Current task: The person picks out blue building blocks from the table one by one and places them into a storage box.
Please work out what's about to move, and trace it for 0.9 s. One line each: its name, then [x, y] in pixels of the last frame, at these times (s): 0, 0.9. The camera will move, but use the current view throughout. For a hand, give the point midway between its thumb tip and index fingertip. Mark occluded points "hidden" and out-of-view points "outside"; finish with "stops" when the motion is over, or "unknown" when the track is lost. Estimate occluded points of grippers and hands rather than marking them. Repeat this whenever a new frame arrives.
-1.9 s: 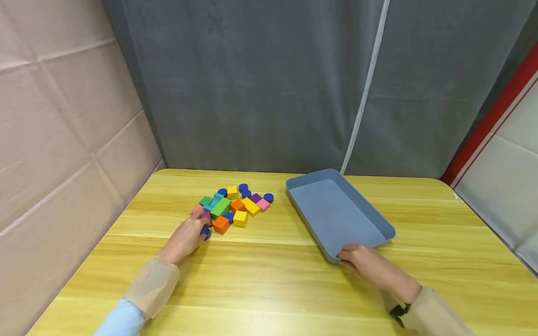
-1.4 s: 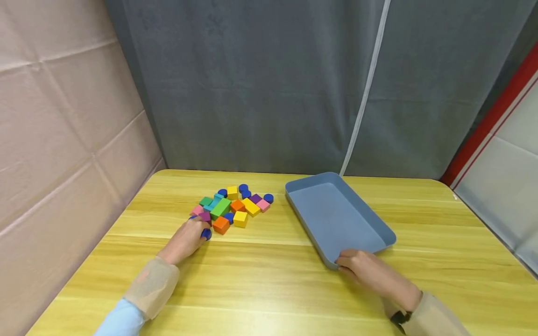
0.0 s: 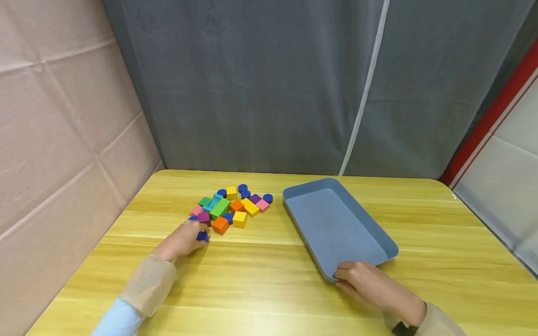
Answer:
blue round block: [203, 236] [218, 224]
left hand: [205, 242] [225, 227]
right hand: [339, 289] [370, 223]

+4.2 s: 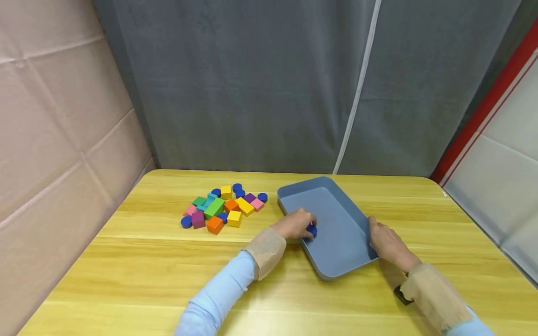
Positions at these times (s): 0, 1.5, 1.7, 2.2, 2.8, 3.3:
left hand: [316, 234] [318, 228] [315, 226] [302, 218] [275, 212] [248, 217]

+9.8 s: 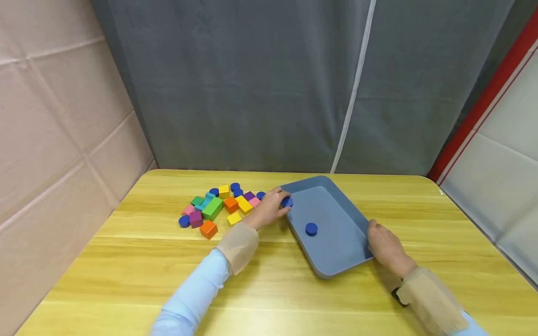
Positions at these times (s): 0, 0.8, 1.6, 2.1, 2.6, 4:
blue round block: [287, 202] [299, 205] [299, 214] stops
left hand: [292, 203] [304, 206] [302, 215] [303, 218] [303, 213] [260, 190]

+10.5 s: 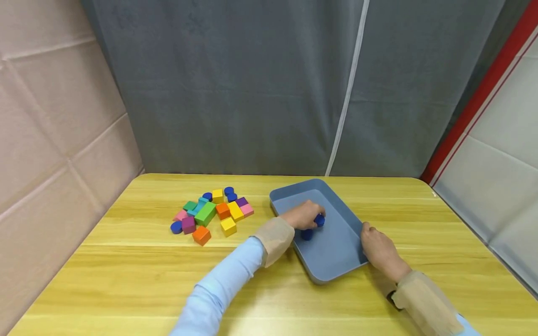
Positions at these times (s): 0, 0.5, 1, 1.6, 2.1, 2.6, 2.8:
blue round block: [319, 220] [325, 234] [324, 239] stops
left hand: [322, 223] [327, 235] [326, 241] [329, 239] [323, 221] [299, 207] [288, 206]

